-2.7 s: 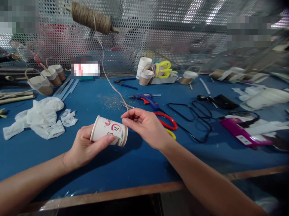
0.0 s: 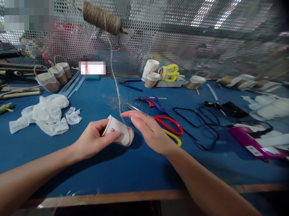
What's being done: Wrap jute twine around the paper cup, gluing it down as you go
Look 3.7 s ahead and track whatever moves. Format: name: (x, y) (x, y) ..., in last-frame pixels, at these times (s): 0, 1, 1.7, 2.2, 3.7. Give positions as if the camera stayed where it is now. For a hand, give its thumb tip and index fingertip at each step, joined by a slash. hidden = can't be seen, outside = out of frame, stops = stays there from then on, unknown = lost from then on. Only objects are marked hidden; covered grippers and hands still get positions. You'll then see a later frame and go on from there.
white printed paper cup: (119, 131) (109, 126) (107, 121) (103, 116) (104, 116)
blue hot glue gun: (151, 101) (152, 102) (153, 107) (149, 123) (146, 126)
jute twine strand: (117, 90) (105, 88) (99, 85) (96, 86) (97, 88)
left hand: (121, 133)/(122, 131) (111, 117)/(111, 123) (106, 110)/(109, 117) (103, 105)/(105, 113) (103, 106)/(105, 113)
right hand: (133, 117)/(122, 116) (155, 104)/(157, 104) (144, 117)/(142, 119) (143, 132)/(140, 129) (142, 125)/(140, 133)

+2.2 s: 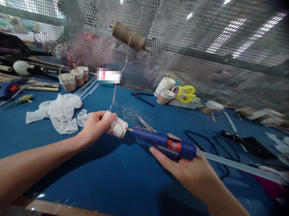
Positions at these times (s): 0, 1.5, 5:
left hand: (117, 114)/(116, 122) (117, 115)/(116, 122) (118, 121)/(118, 128)
right hand: (157, 153)/(152, 148) (156, 146)/(152, 153) unknown

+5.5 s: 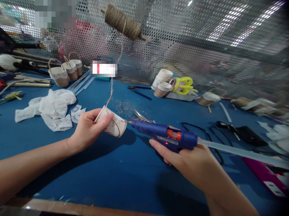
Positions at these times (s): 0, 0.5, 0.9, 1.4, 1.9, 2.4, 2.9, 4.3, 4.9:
blue hot glue gun: hidden (165, 135) (165, 135) (163, 136) (161, 137) (158, 138) (160, 137) (162, 137) (159, 135)

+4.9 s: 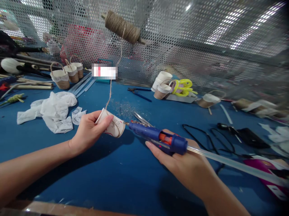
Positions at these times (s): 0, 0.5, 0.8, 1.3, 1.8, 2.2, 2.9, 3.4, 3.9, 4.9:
white printed paper cup: (111, 124) (109, 122) (110, 122) (111, 125) (112, 125) (110, 123) (111, 124) (110, 122) (112, 124) (117, 134)
blue hot glue gun: (158, 137) (154, 144) (158, 142) (159, 137) (159, 137) (158, 141) (160, 138) (156, 144) (164, 131) (165, 113)
jute twine strand: (111, 92) (109, 92) (110, 92) (111, 93) (111, 93) (110, 93) (111, 93) (110, 92) (113, 91) (116, 89)
left hand: (113, 116)/(113, 124) (111, 113)/(110, 121) (111, 114)/(110, 122) (112, 117)/(114, 125) (112, 118)/(113, 126) (111, 115)/(112, 123) (113, 117)/(112, 125) (111, 115)/(111, 122) (114, 118)/(112, 125) (119, 127)/(119, 133)
right hand: (158, 138)/(148, 143) (151, 145)/(146, 148) (154, 139)/(148, 148) (154, 139)/(148, 144) (155, 139)/(148, 145) (153, 140)/(147, 148) (156, 145)/(148, 145) (151, 144)/(145, 150) (153, 139)/(153, 142) (135, 105)/(131, 114)

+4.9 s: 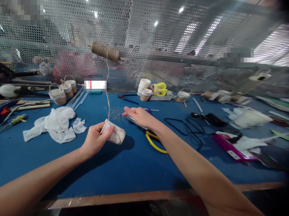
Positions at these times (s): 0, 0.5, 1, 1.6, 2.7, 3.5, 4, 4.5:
jute twine strand: (108, 99) (121, 95) (125, 100) (124, 99) (121, 99) (120, 100) (120, 100) (115, 101)
left hand: (114, 127)/(115, 132) (115, 124)/(114, 131) (119, 129)/(118, 133) (118, 131)/(117, 133) (116, 129)/(115, 132) (115, 126)/(116, 130) (115, 125)/(116, 129) (111, 123)/(113, 124)
right hand: (124, 109)/(122, 117) (122, 120)/(121, 124) (128, 125)/(129, 126) (127, 127)/(128, 128) (125, 127)/(125, 129) (123, 126)/(124, 128) (123, 125)/(124, 129) (125, 128)/(125, 130)

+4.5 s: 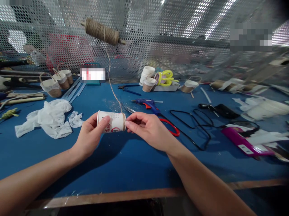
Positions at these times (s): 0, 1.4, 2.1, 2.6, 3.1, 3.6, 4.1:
white printed paper cup: (112, 122) (113, 124) (121, 129) (119, 132) (122, 137) (130, 166) (123, 145)
jute twine strand: (113, 91) (114, 89) (116, 87) (113, 86) (113, 82) (103, 102) (92, 101)
spool of jute twine: (102, 32) (102, 32) (102, 32) (102, 32) (102, 32) (99, 17) (98, 31)
left hand: (109, 117)/(112, 118) (119, 119)/(121, 120) (126, 122)/(123, 133) (123, 123)/(121, 136) (127, 131)/(129, 140) (137, 155)/(138, 169) (127, 136)/(128, 147)
right hand: (126, 122)/(125, 125) (127, 116)/(128, 121) (123, 123)/(121, 119) (123, 128)/(118, 122) (108, 64)/(110, 72) (116, 124)/(109, 129) (125, 119)/(119, 116)

